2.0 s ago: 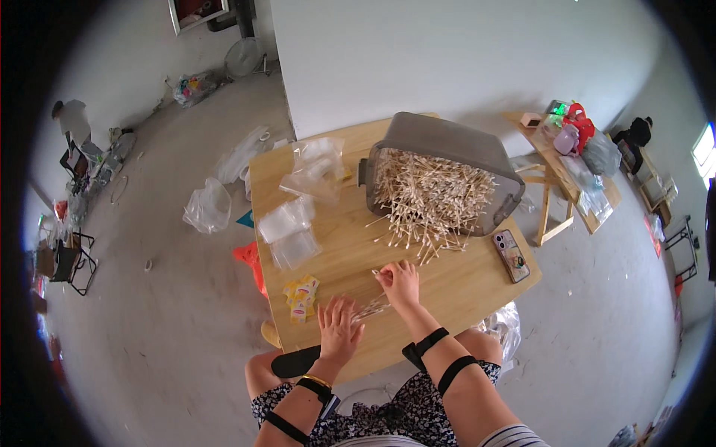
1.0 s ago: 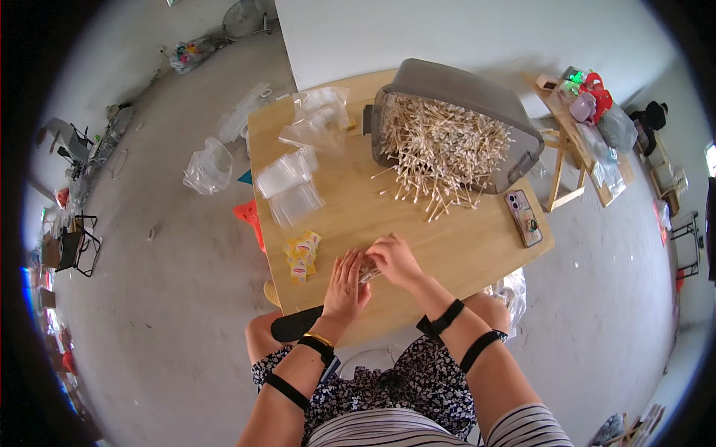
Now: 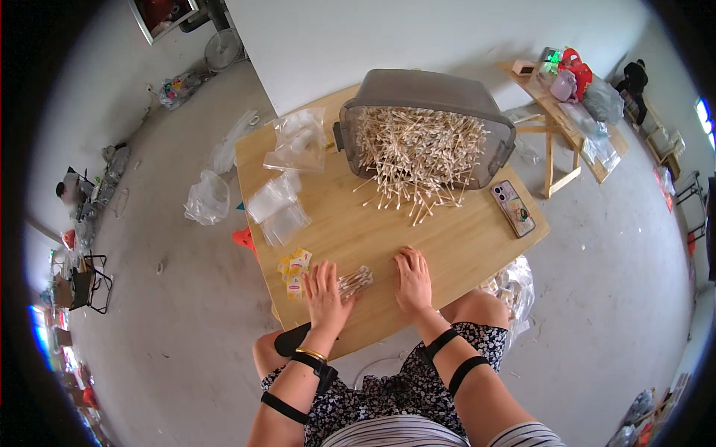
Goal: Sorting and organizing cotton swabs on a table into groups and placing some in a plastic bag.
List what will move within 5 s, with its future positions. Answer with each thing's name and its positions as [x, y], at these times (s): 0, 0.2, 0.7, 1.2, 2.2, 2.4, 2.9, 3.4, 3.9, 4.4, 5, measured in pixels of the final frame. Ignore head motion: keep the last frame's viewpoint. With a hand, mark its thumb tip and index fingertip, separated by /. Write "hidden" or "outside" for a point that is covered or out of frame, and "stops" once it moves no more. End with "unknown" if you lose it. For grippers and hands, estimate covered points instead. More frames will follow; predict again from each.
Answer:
small bunch of cotton swabs: [354, 280] [361, 276] [362, 284] [365, 287] [360, 287] [364, 288] [359, 283] [353, 278] [357, 274] [353, 270] [349, 266]
left hand: [350, 296]/[335, 266] [367, 296]/[350, 267] [371, 306]/[349, 275] [375, 310]/[354, 277] [368, 307]/[345, 277] [376, 309]/[352, 277] unknown

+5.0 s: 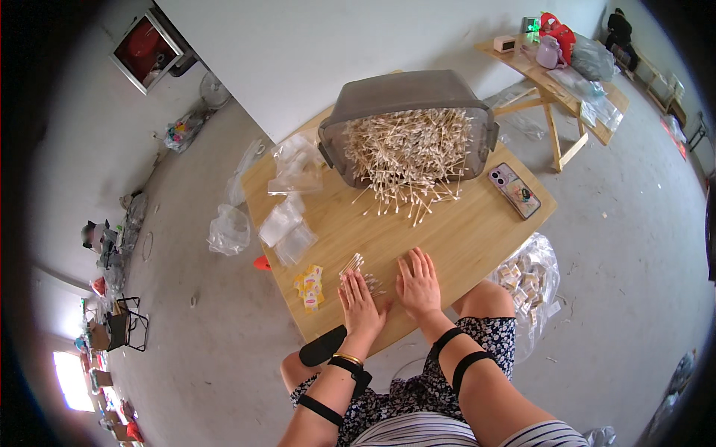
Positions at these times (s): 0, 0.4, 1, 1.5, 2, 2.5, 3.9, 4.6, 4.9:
small bunch of cotton swabs: [360, 275] [359, 279] [358, 277] [359, 279] [359, 280] [360, 281] [353, 292] [366, 293] [364, 295]
left hand: [389, 300]/[355, 274] [392, 314]/[361, 287] [395, 313]/[359, 285] [391, 308]/[358, 281] [393, 310]/[358, 289] [388, 302]/[353, 283] [363, 293]/[339, 271] [385, 292]/[355, 269] unknown
right hand: [399, 277]/[402, 258] [399, 278]/[401, 258] [398, 278]/[402, 258] [399, 278]/[402, 257] [399, 279]/[401, 258] [400, 278]/[402, 258] [371, 278]/[360, 260] [411, 278]/[414, 255] [409, 281]/[413, 257]

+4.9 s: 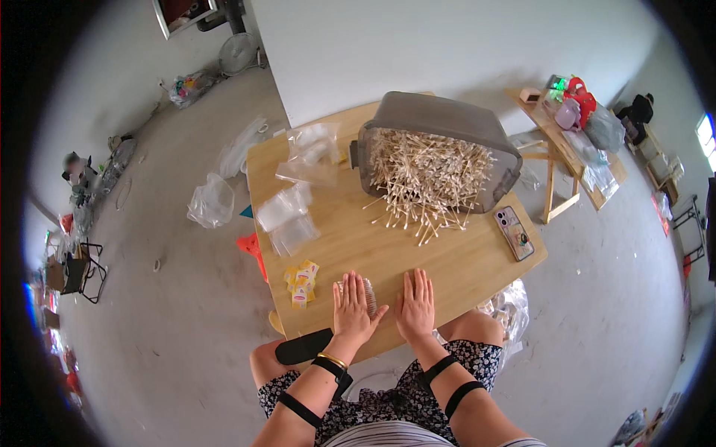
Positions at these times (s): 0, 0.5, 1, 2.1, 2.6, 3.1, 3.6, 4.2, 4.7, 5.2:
small clear plastic bag: [294, 235] [294, 235] [296, 228] [326, 362] [331, 392] [332, 412] [337, 413] [326, 404] [297, 379] [281, 349]
right hand: [401, 295]/[409, 273] [398, 294]/[409, 272] [397, 295]/[408, 273] [333, 356]/[336, 357] [340, 374]/[344, 369] [338, 407]/[348, 397] [340, 395]/[352, 391] [337, 394]/[343, 393] [346, 366]/[346, 369] [372, 361]/[373, 364]

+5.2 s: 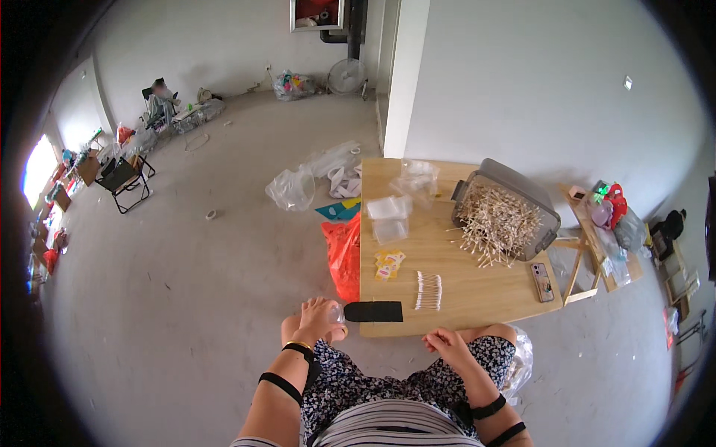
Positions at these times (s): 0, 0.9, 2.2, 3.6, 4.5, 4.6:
small clear plastic bag: [337, 315] [367, 313] [359, 310] stops
left hand: [341, 326]/[336, 306] [370, 328]/[368, 301] [210, 379]/[200, 375] unknown
right hand: [428, 335]/[424, 340] [432, 341]/[428, 344] [527, 375]/[524, 377] [540, 403]/[523, 403] [547, 406]/[523, 407] [549, 409]/[525, 412]

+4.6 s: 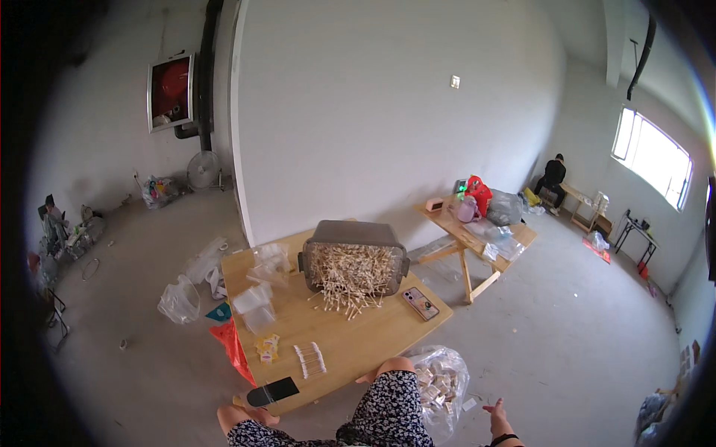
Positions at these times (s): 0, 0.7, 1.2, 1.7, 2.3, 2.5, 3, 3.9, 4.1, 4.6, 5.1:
left hand: [239, 409]/[238, 415] [237, 411]/[235, 414] outside outside outside outside outside [260, 406]/[250, 410] [264, 402]/[253, 406] [250, 406]/[241, 410] [251, 408]/[246, 413]
right hand: [502, 394]/[481, 408] [498, 414]/[475, 422] [493, 403]/[472, 415] [486, 409]/[466, 420] [485, 415]/[463, 426] [485, 410]/[463, 423] [483, 398]/[459, 410] [471, 403]/[454, 419] [469, 398]/[451, 411] [463, 405]/[446, 420] [468, 401]/[451, 418]

